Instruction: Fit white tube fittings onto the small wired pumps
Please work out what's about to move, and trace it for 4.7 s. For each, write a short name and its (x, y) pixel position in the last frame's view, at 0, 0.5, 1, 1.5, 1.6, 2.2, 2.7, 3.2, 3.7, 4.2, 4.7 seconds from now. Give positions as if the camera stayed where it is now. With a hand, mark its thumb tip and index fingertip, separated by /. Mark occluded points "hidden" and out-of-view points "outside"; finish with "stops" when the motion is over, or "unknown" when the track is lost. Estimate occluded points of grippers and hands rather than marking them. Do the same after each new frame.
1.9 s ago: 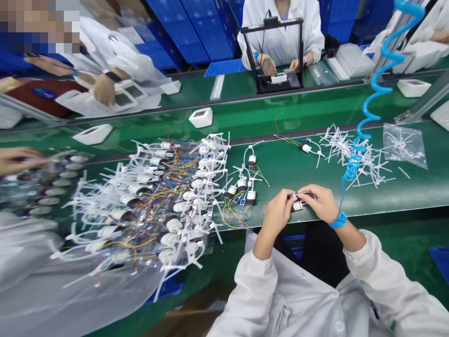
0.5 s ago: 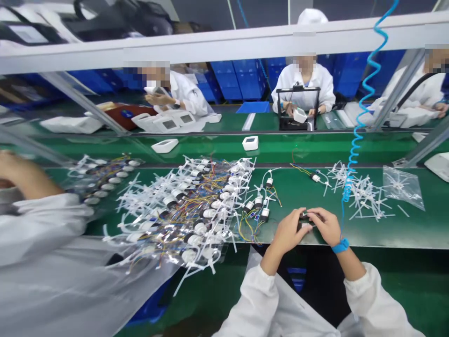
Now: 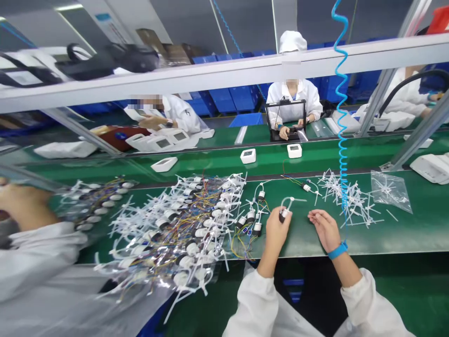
small wired pump with white tube: (283, 214) (276, 196) stops
small wired pump with white tube: (306, 187) (306, 187) (307, 187) (284, 200) stops
bunch of small wired pumps: (252, 216) (252, 216) (254, 209) (262, 199) (261, 199) (262, 202) stops
clear plastic bag of fittings: (390, 191) (390, 191) (390, 191) (390, 191) (390, 191) (390, 191) (390, 191) (382, 187) (371, 185) (378, 184) (371, 186)
left hand: (288, 213)/(286, 210) (289, 219)/(285, 206) (264, 220)/(255, 207) (274, 205)/(268, 195) (274, 206)/(270, 195) (311, 232)/(315, 229) (317, 234)/(320, 233) stops
right hand: (315, 213)/(311, 213) (310, 208)/(307, 206) (304, 188)/(303, 180) (283, 201)/(283, 193) (282, 202)/(282, 194) (343, 203)/(354, 194) (368, 215)/(367, 210) (383, 196)/(390, 191) (377, 188)/(377, 187) (350, 192)/(350, 177) (381, 196)/(377, 192)

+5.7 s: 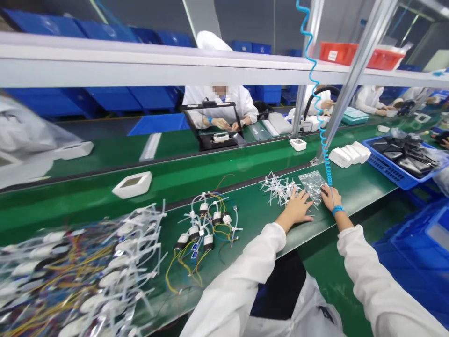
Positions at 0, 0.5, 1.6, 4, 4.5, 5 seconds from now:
clear plastic bag of fittings: (314, 184) (315, 187) (298, 187) hidden hidden hidden
pile of white tube fittings: (284, 192) (281, 191) (279, 192) (269, 204) hidden hidden
clear plastic tray of wired pumps: (74, 276) (74, 276) (74, 276) (74, 276) outside (105, 289)
left hand: (313, 218)/(313, 204) (300, 201)/(302, 201) (289, 202)/(279, 186) outside outside outside
right hand: (321, 193)/(319, 187) (314, 198)/(318, 189) (294, 201)/(294, 194) (258, 178)/(258, 168) (116, 197)/(125, 193) (101, 228)/(112, 216)

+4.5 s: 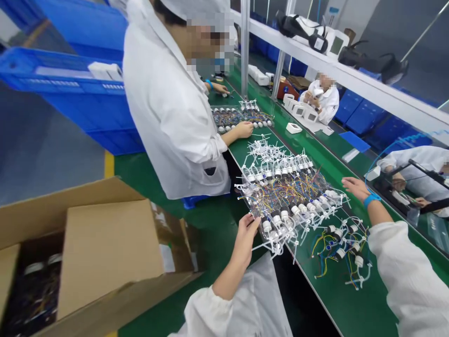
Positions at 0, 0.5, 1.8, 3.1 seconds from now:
clear plastic tray of wired pumps: (289, 198) (294, 203) (280, 209) outside
left hand: (258, 216)/(253, 214) (265, 229)/(264, 226) (258, 211)/(252, 207) unknown
right hand: (341, 180)/(339, 179) (320, 182)/(321, 179) (307, 183)/(309, 187) outside

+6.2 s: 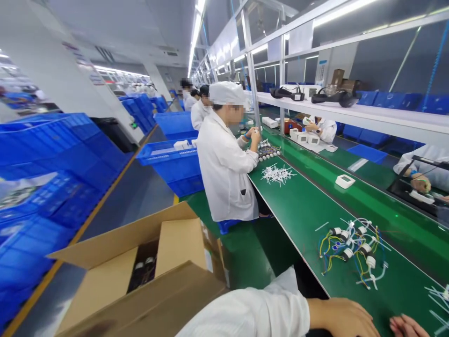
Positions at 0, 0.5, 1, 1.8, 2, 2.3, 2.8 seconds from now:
cardboard box of pumps: (147, 271) (147, 271) (141, 273) (147, 293) (146, 291) (143, 291) (155, 278)
left hand: outside (193, 223)/(200, 219) (178, 265)/(192, 241) (208, 278)/(209, 261) (212, 271)/(210, 251) (206, 261)/(211, 246) (178, 276)/(178, 269)

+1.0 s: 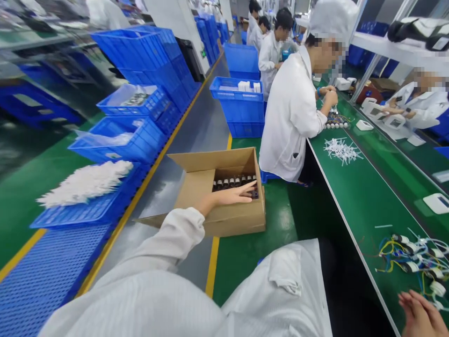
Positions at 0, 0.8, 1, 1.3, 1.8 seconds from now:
cardboard box of pumps: (221, 194) (219, 208) (219, 206) (217, 206) (222, 199)
left hand: (251, 202)/(256, 185) (262, 219)/(263, 206) (265, 215)/(266, 199) (262, 205)/(266, 195) (240, 206)/(239, 201)
right hand: (410, 298)/(413, 296) (389, 291)/(384, 283) (386, 290)/(381, 283) (385, 290)/(380, 284) (387, 294)/(383, 287)

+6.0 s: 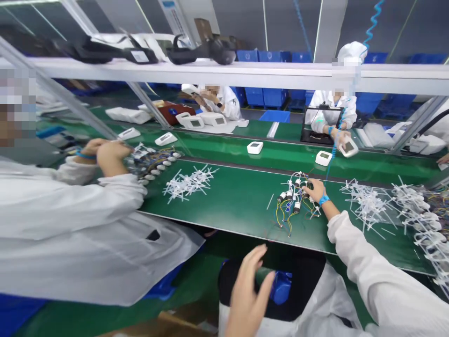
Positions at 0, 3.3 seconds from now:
cardboard box of pumps: (168, 323) outside

